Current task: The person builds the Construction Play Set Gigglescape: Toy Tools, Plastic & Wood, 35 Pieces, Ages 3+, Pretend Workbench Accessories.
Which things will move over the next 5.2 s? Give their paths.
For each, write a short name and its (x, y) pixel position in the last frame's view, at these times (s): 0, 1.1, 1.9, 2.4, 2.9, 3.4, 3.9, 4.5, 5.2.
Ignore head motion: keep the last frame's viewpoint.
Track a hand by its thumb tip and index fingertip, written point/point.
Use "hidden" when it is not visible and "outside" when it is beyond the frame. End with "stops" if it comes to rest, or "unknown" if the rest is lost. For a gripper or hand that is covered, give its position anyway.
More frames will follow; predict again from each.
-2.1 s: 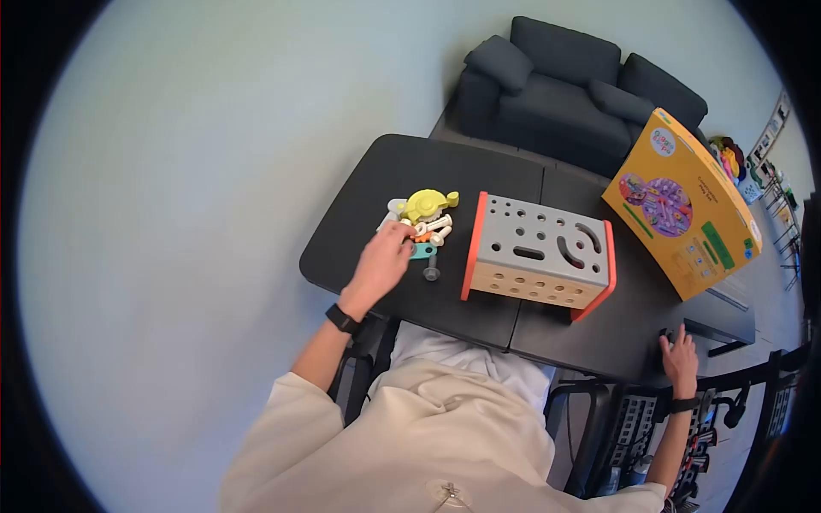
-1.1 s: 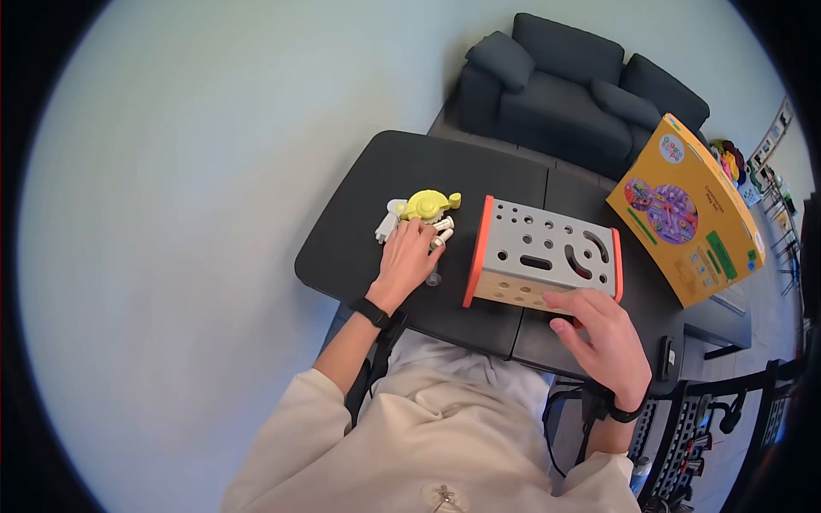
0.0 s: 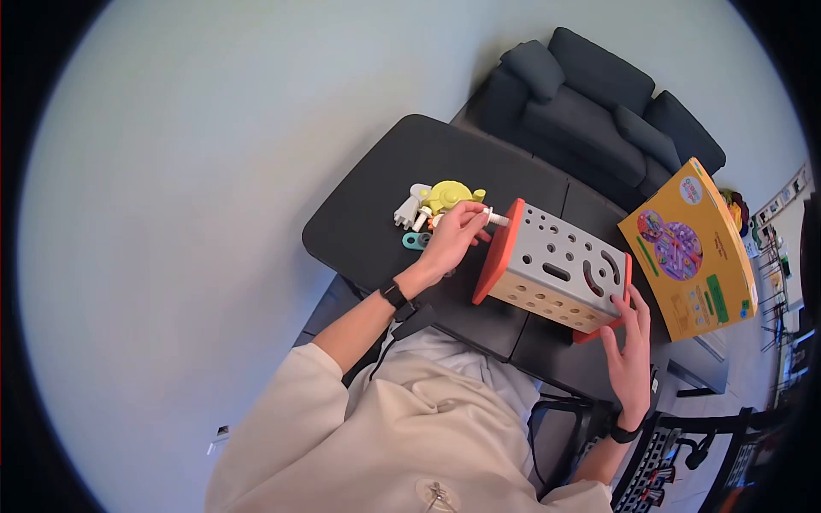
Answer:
wooden toy workbench with red ends: (555, 268) (559, 271) (566, 277) (559, 273) (565, 281) (562, 281) (567, 286) stops
white toy bolt: (495, 218) (505, 222) (506, 222) (502, 234) (498, 245) (494, 256) stops
white toy nut: (442, 220) (442, 220) (442, 220) (442, 220) (442, 220) hidden hidden (517, 284) (532, 290)
left hand: (484, 212)/(486, 208) (492, 267)/(499, 208) (489, 262)/(498, 207) (490, 255)/(491, 220) (510, 259)/(510, 241) (463, 228)/(463, 213) (442, 219)/(437, 215) (499, 286)/(502, 282) (484, 251)/(486, 238)
right hand: (607, 328)/(617, 293) (582, 328)/(587, 321) (609, 330)/(611, 326) (619, 314)/(620, 316) (631, 309)/(628, 321) (632, 301)/(622, 318) (647, 302)/(647, 297) (545, 350)/(545, 333) (537, 294)/(541, 290)

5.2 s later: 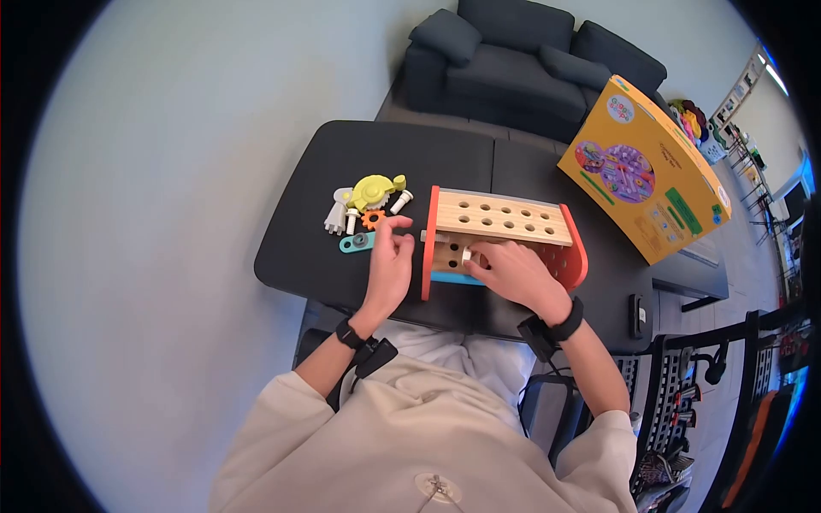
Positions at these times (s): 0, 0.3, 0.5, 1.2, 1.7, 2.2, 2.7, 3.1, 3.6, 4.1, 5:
white toy nut: (467, 258) (456, 240) (447, 238) (445, 246) hidden hidden hidden hidden hidden hidden hidden
left hand: (408, 234)/(408, 221) (423, 232)/(429, 221) (423, 237)/(428, 225) (419, 233)/(423, 229) (416, 236)/(418, 231) (408, 235)/(415, 233) (410, 239)/(415, 234) (405, 235)/(411, 229) (410, 244)/(411, 247) (406, 243)/(412, 243) (404, 231)/(405, 246)
right hand: (471, 260)/(476, 255) (461, 243)/(463, 236) (452, 241)/(451, 231) (451, 246)/(449, 233) (447, 248)/(446, 240) (447, 253)/(439, 245) (443, 256)/(442, 256) stops

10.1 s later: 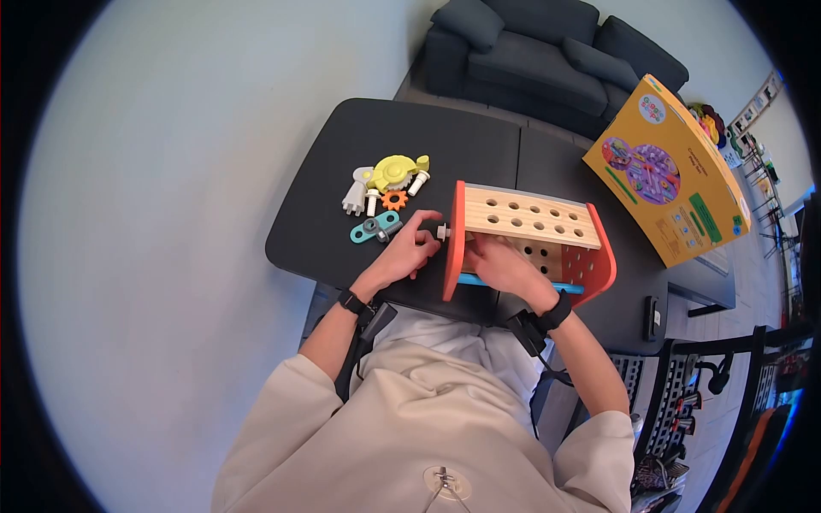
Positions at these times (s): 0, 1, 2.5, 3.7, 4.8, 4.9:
left hand: (437, 224)/(440, 227) (438, 224)/(442, 234) (440, 227)/(441, 227) (442, 228)/(443, 236) (452, 215)/(460, 193) (456, 217)/(463, 199)

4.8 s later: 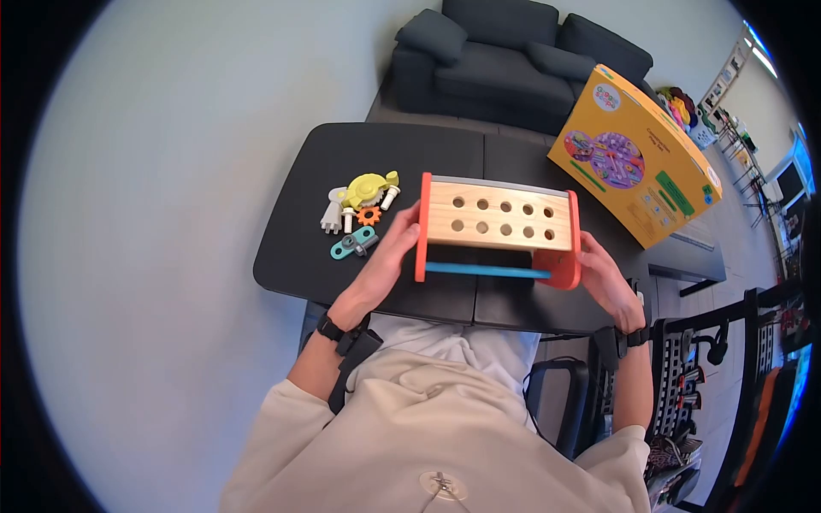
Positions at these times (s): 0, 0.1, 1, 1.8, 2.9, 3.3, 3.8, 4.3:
wooden toy workbench with red ends: (498, 228) (498, 226) (495, 228) (495, 228) (495, 228) (494, 229) (492, 226) (490, 207)
white toy bolt: hidden hidden (418, 199) (418, 199) (418, 199) (416, 198) (412, 191) (451, 160)
gray toy bolt: (364, 246) (364, 246) hidden (472, 313) (519, 264) (517, 261) (514, 260) (541, 250)
left hand: (416, 220)/(425, 201) (420, 221)/(427, 205) (363, 254)/(371, 235) (473, 329)/(462, 314) (406, 270)/(401, 231) (440, 287)/(426, 246) (421, 278)/(413, 239) (439, 272)/(446, 250)
right hand: (580, 244)/(562, 227) (571, 268)/(567, 229) (570, 266)/(579, 244) (483, 342)/(483, 312) (530, 272)/(556, 242) (525, 265)/(551, 219) (523, 263)/(550, 220) (546, 253)/(565, 212)

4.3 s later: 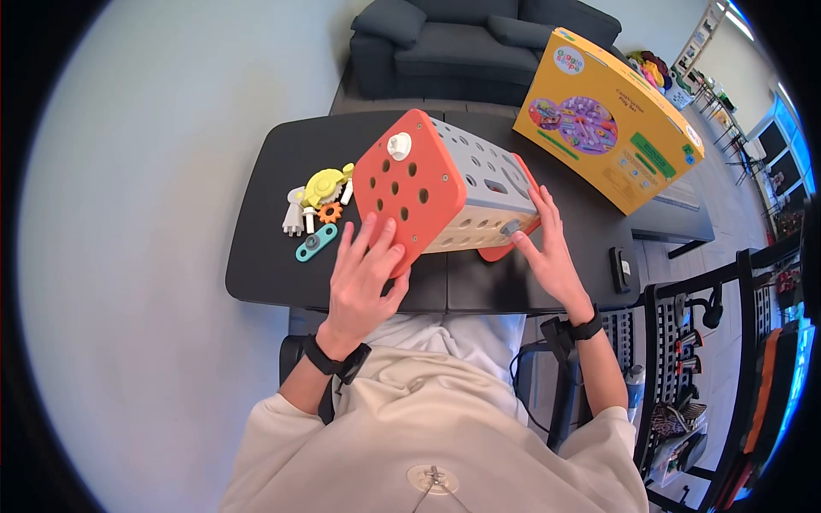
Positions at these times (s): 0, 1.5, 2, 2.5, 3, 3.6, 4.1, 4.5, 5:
white toy bolt: (399, 145) (430, 119) (435, 119) (430, 112) (431, 118) (414, 120) (429, 110) stops
gray toy bolt: (511, 228) hidden hidden hidden hidden hidden (472, 208) stops
gray toy nut: (313, 241) (313, 241) (309, 241) (305, 242) (301, 242) (327, 225) (432, 233) (440, 223) (451, 208)
left hand: (398, 265)/(398, 243) (484, 229)/(501, 200) (316, 239)/(310, 226) (312, 243)/(308, 234) (303, 243)/(301, 229) (331, 229)/(322, 217) (433, 239)/(433, 222) (437, 235)/(456, 205) (460, 211)/(462, 189)
right hand: (514, 232)/(532, 186) (472, 219)/(466, 199) (474, 211)/(476, 213) (482, 211)/(483, 215) (484, 217)/(483, 218) (479, 217)/(483, 216) (482, 221)/(486, 211) (484, 223)/(486, 223) (486, 223)/(487, 221)

